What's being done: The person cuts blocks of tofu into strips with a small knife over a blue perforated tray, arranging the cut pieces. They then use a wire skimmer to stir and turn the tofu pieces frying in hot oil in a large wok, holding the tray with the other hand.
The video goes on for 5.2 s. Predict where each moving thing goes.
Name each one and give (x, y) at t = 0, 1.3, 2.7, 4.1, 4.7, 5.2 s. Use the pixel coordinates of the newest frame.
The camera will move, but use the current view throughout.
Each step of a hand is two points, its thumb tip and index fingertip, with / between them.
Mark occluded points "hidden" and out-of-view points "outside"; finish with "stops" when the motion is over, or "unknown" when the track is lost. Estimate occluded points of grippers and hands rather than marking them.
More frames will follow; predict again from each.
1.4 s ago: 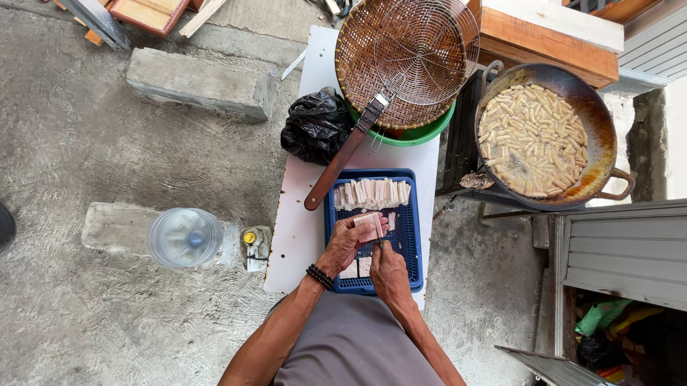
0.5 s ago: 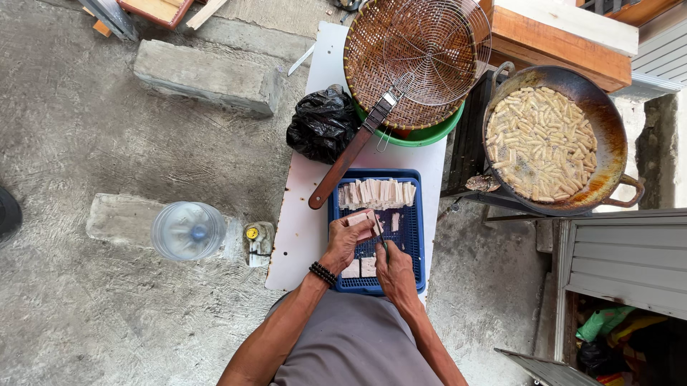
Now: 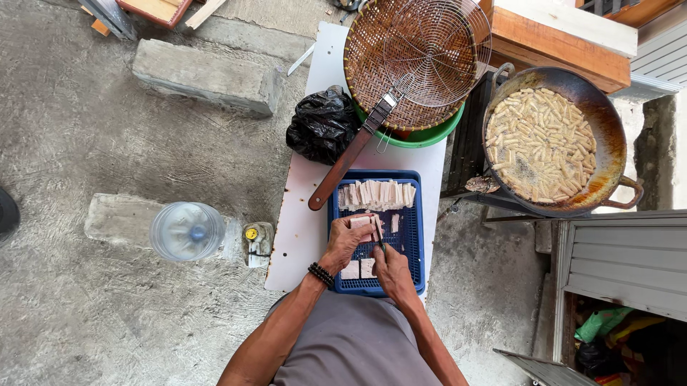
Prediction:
small green-handled knife: (380, 238) (397, 188) (371, 220) (382, 222) stops
tofu block: (362, 225) (357, 196) (352, 208) (369, 206) stops
left hand: (373, 226)/(374, 219) (366, 196)/(356, 193) (362, 208)/(361, 195) (372, 201)/(378, 194) (374, 207)/(381, 201) (374, 208)/(373, 195)
right hand: (377, 246)/(374, 256) (377, 191)/(386, 192) (369, 232)/(367, 238) (381, 231)/(380, 233) (375, 231)/(367, 239) (377, 229)/(375, 239)

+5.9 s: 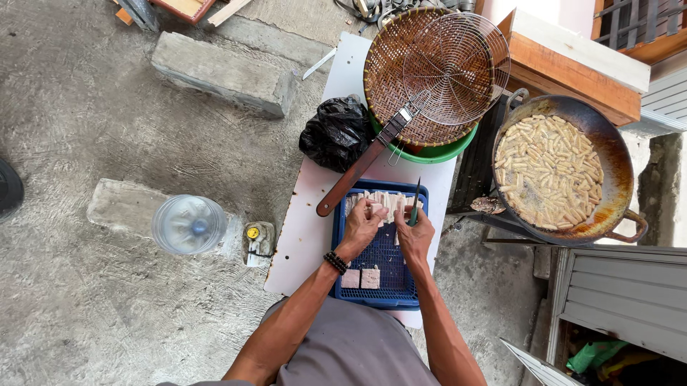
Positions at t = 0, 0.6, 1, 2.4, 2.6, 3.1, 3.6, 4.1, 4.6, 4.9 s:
small green-handled knife: (414, 207) (382, 230) (381, 230) (367, 206) (375, 220) (361, 240) (371, 213) (382, 238) (409, 256) (429, 268)
wire skimmer with wooden handle: (406, 115) (406, 115) (406, 115) (406, 115) (406, 115) (406, 115) (406, 115) (405, 114) (405, 113) (437, 128)
tofu block: (377, 210) (375, 211) (377, 216) (340, 225) (345, 221) (355, 223) (356, 212) hidden hidden hidden
left hand: (384, 211)/(377, 207) (375, 210)/(383, 203) (376, 216)/(386, 210) (350, 226)/(342, 218) (348, 221)/(347, 211) (356, 224)/(358, 213) (354, 217)/(354, 206) (340, 208)/(321, 180) (342, 193)/(332, 189) (360, 225)/(351, 215)
right hand: (397, 208)/(405, 208) (378, 239)/(379, 246) (378, 238)/(374, 246) (351, 210)/(364, 201) (364, 223)/(368, 221) (358, 248)/(356, 256) (356, 218)/(365, 220) (382, 251)/(390, 243) (399, 262)/(400, 246) (381, 230)/(391, 218)

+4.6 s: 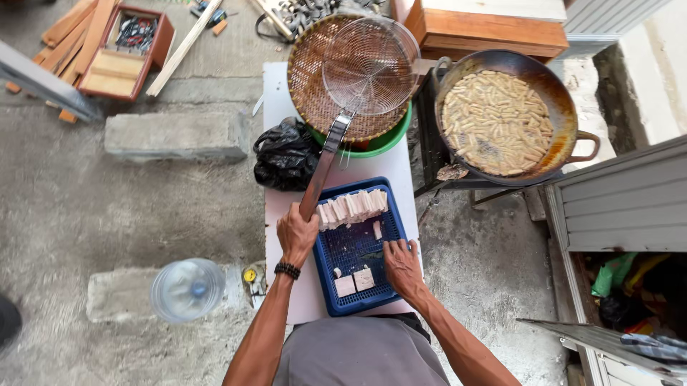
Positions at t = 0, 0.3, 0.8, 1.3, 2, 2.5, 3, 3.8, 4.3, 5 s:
small green-handled knife: (386, 251) (405, 257) stops
wire skimmer with wooden handle: (342, 121) (372, 125) (538, 138) (525, 186) (503, 147) (511, 136) (508, 132) (496, 144) (507, 145) (483, 171)
golden tofu strips: (497, 122) (497, 122) (497, 122) (497, 122) (486, 112) (486, 117) (489, 127) stops
left hand: (314, 213)/(304, 212) (338, 237)/(327, 231) (402, 275)/(388, 254) (346, 285)/(335, 278) (344, 285)/(335, 282) (342, 285)/(333, 282) (336, 285)/(327, 283) (344, 284)/(325, 279) stops
right hand: (391, 258)/(387, 243) (358, 235)/(366, 220) (505, 210)/(511, 199) (502, 226)/(506, 222) (487, 205)/(487, 198) (490, 211)/(497, 194) (507, 172)/(498, 169) (488, 201)/(485, 193) (512, 189)/(502, 186) (487, 223)/(477, 221)

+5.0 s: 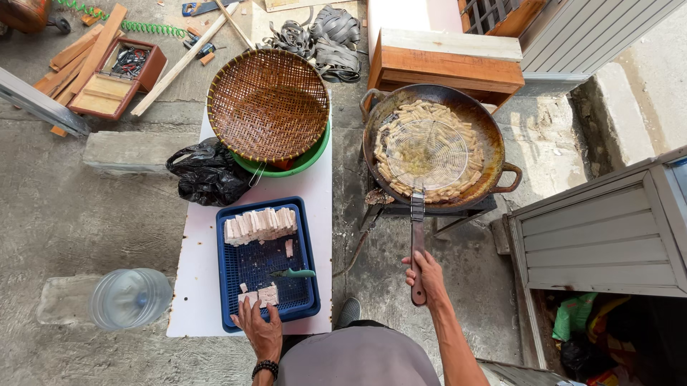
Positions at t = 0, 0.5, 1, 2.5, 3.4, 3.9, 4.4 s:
wire skimmer with wooden handle: (418, 197) (429, 183) (494, 190) (437, 177) (496, 185) (427, 177) (452, 191)
golden tofu strips: (427, 151) (427, 152) (427, 152) (415, 148) (413, 163) (408, 151) (406, 156)
left hand: (271, 300)/(260, 297) (271, 301)/(262, 297) (272, 303)/(264, 301) (274, 304)/(271, 304) (274, 305)/(269, 305) (286, 179)/(272, 158) (295, 176)/(289, 168)
right hand: (418, 249)/(411, 247) (430, 241)/(428, 234) (471, 250)/(486, 233) (439, 224)/(438, 213) (474, 261)/(489, 244) (423, 231)/(423, 221) (452, 277)/(464, 253)

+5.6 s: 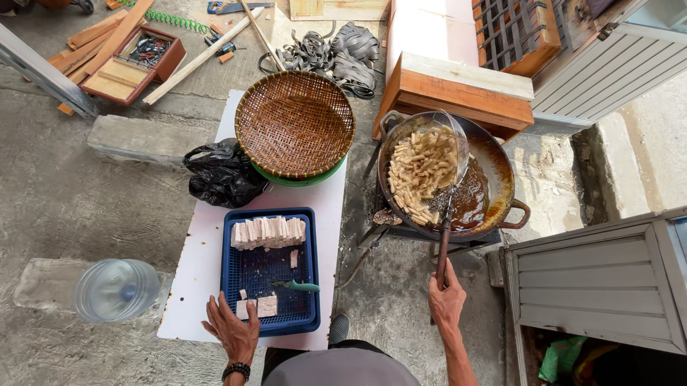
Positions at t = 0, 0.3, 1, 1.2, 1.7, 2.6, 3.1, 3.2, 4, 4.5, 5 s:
wire skimmer with wooden handle: (449, 204) (442, 212) (450, 212) (457, 218) (452, 200) (444, 198) (504, 174) (514, 175) (306, 150) (275, 154) (281, 146)
golden tofu strips: (421, 170) (417, 176) (425, 177) (427, 178) (435, 178) (433, 176) (441, 179) stops
left hand: (252, 298)/(218, 289) (243, 289)/(212, 290) (246, 290)/(213, 290) (245, 288)/(211, 288) (245, 286)/(211, 286) (251, 286)/(214, 286) (254, 289)/(217, 289) (254, 289)/(216, 289) (260, 291)/(224, 292) (275, 308)/(236, 297) (260, 304)/(236, 285)
right hand: (434, 276)/(446, 256) (438, 311)/(450, 287) (434, 271)/(435, 258) (444, 260)/(442, 248) (452, 239)/(445, 231) (441, 243)/(434, 234) (494, 267)/(488, 252) (493, 271)/(490, 253) (291, 229)/(287, 231) (240, 201)/(240, 207) (249, 205)/(248, 213)

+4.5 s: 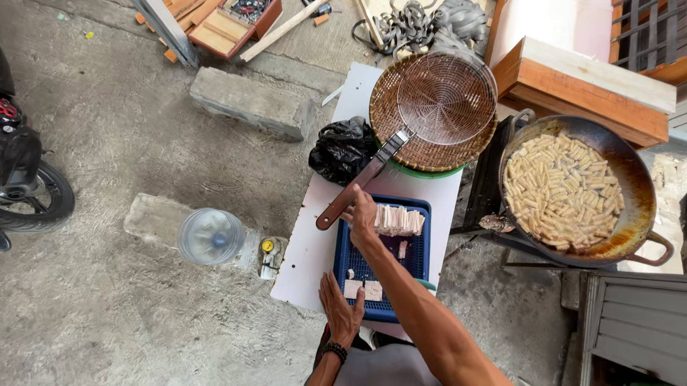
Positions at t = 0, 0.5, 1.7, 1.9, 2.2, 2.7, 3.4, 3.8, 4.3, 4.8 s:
small green-handled knife: (421, 282) hidden (422, 275) (438, 276) (414, 270) (396, 271) (398, 264) (396, 269) (415, 269) (424, 254)
tofu block: (372, 291) (372, 291) (370, 282) (381, 272) (383, 255) (382, 252) (382, 256) (380, 254) (385, 259) (386, 253)
left hand: (363, 286)/(328, 267) (350, 278)/(328, 256) (375, 283)/(377, 279) (379, 274)/(377, 265) (383, 256)/(383, 246) (385, 252)/(392, 241) (390, 256)/(395, 252) (386, 255)/(388, 249) (393, 259)/(394, 253) (399, 250)/(394, 247)
right hand: (356, 180)/(347, 183) (361, 185)/(352, 190) (418, 288)/(425, 273) (423, 282)/(422, 275) (408, 283)/(408, 269) (393, 280)/(395, 284) (396, 279)/(388, 290) (394, 280)/(396, 287) (410, 268)/(410, 268) (405, 257)/(425, 248)

